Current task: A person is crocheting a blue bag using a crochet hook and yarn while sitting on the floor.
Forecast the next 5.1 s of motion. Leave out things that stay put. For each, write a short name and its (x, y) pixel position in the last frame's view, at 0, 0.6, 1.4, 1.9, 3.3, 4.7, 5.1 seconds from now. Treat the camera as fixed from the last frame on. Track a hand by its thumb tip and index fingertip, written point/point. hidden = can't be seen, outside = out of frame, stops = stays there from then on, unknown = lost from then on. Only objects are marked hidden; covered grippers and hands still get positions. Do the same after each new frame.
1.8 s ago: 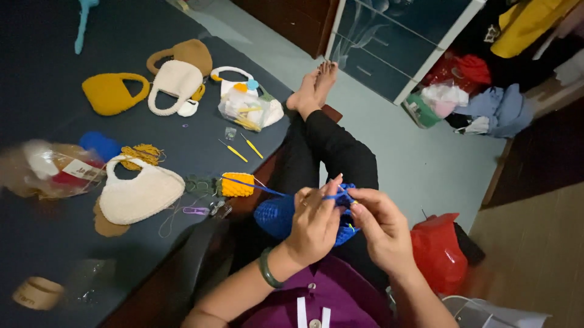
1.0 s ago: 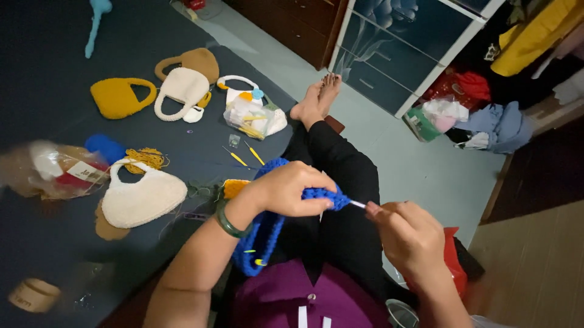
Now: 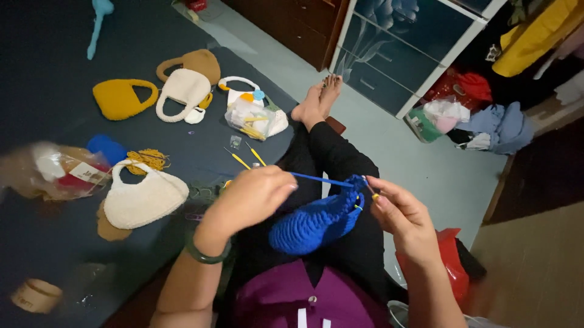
blue crocheted bag: (315, 223) (305, 256) (301, 262) (303, 262) (331, 255) (326, 247) (324, 253)
yellow-handled crochet hook: (374, 194) (371, 207) (372, 215) (372, 211) (349, 208) (344, 198) (360, 187)
left hand: (295, 189)/(296, 185) (348, 226)/(361, 174) (346, 231)/(350, 179) (341, 211)/(341, 173) (336, 216)/(335, 176) (323, 194)/(337, 176) (352, 199)/(344, 164)
right hand: (378, 202)/(370, 180) (376, 215)/(374, 203) (380, 221)/(377, 214) (383, 222)/(360, 206) (352, 220)/(348, 205) (369, 219)/(346, 195) (367, 192)/(361, 174)

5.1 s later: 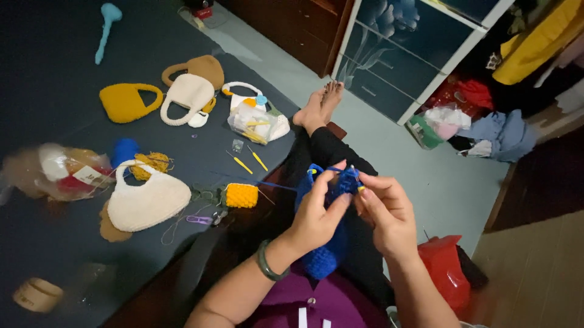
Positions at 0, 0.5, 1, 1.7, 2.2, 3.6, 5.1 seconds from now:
blue crocheted bag: (325, 251) (284, 246) (285, 237) (319, 231) (301, 188) (325, 249) (341, 244)
yellow-handled crochet hook: (360, 187) (377, 205) (369, 239) (361, 187) hidden (383, 228) (364, 216)
left hand: (353, 198)/(345, 164) (337, 203)/(348, 196) (320, 225)/(333, 232) (340, 197)/(333, 178) (362, 204)/(367, 197) (351, 236)/(367, 186) (348, 207)/(362, 179)
right hand: (368, 191)/(362, 174) (384, 206)/(379, 210) (386, 247)/(381, 242) (366, 196)/(355, 173) (369, 210)/(362, 192) (391, 239)/(367, 221) (364, 228)/(363, 219)

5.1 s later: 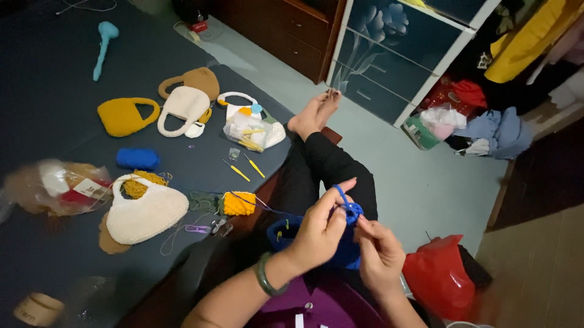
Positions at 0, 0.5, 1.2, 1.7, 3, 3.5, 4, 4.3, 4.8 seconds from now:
blue crocheted bag: (336, 251) (292, 227) (322, 263) (340, 267) (268, 244) (266, 242) (299, 247) (331, 237) (340, 246)
yellow-handled crochet hook: (359, 221) (369, 225) (379, 239) (381, 226) (377, 219) (362, 250) (368, 205) (370, 195) (379, 216)
left hand: (341, 214)/(354, 185) (359, 226)/(371, 195) (355, 243)/(371, 225) (360, 232)/(377, 217) (346, 217)/(340, 227) (324, 241)/(311, 248) (344, 209)/(342, 211) (344, 201)/(353, 179) (355, 229)/(367, 180)
right hand: (360, 234)/(358, 225) (381, 242)/(367, 224) (387, 250)/(377, 235) (390, 229)/(381, 214) (385, 225)/(384, 225) (373, 259)/(374, 256) (375, 216)/(366, 193) (374, 204)/(370, 185) (386, 220)/(380, 211)

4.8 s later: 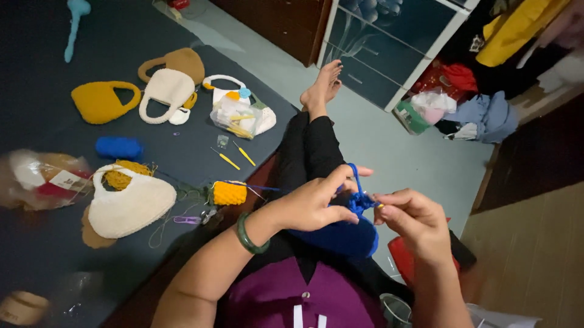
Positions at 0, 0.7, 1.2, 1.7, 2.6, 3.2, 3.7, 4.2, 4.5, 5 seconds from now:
blue crocheted bag: (339, 237) (326, 235) (327, 231) (338, 233) (328, 232) (330, 229) (334, 235) (351, 242) (338, 247) (314, 229)
yellow-handled crochet hook: (379, 206) (368, 202) (366, 184) (358, 199) (346, 199) (374, 212) (382, 215) (399, 198) (401, 205) (398, 206)
left hand: (355, 219)/(368, 169) (357, 206)/(358, 182) (357, 190)/(358, 163) (351, 204)/(348, 178) (333, 202)/(342, 159) (335, 203)/(355, 176) (354, 212)/(372, 197) (381, 207)/(388, 170) (376, 212)/(396, 176) (382, 219)/(379, 186)
right hand: (386, 210)/(380, 200) (396, 200)/(381, 206) (381, 202)/(368, 184) (364, 207)/(366, 200) (347, 217)/(346, 200) (379, 224)/(356, 200) (418, 242)/(385, 214) (407, 213)/(392, 189) (414, 221)/(392, 195) (405, 211)/(400, 200)

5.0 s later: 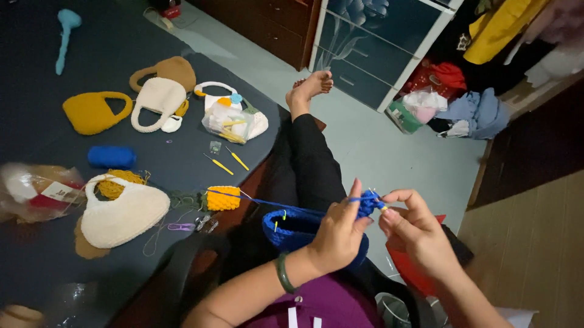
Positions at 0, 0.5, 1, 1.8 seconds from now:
blue crocheted bag: (301, 233) (277, 235) (267, 230) (278, 219)
yellow-handled crochet hook: (383, 208) (370, 202) (357, 219) (359, 223)
left hand: (368, 220)/(363, 188) (338, 202)/(352, 199) (322, 219)/(330, 218) (348, 240)/(341, 231)
right hand: (389, 212)/(384, 201) (385, 209)/(377, 212) (371, 230)/(366, 224) (364, 229)/(359, 223)

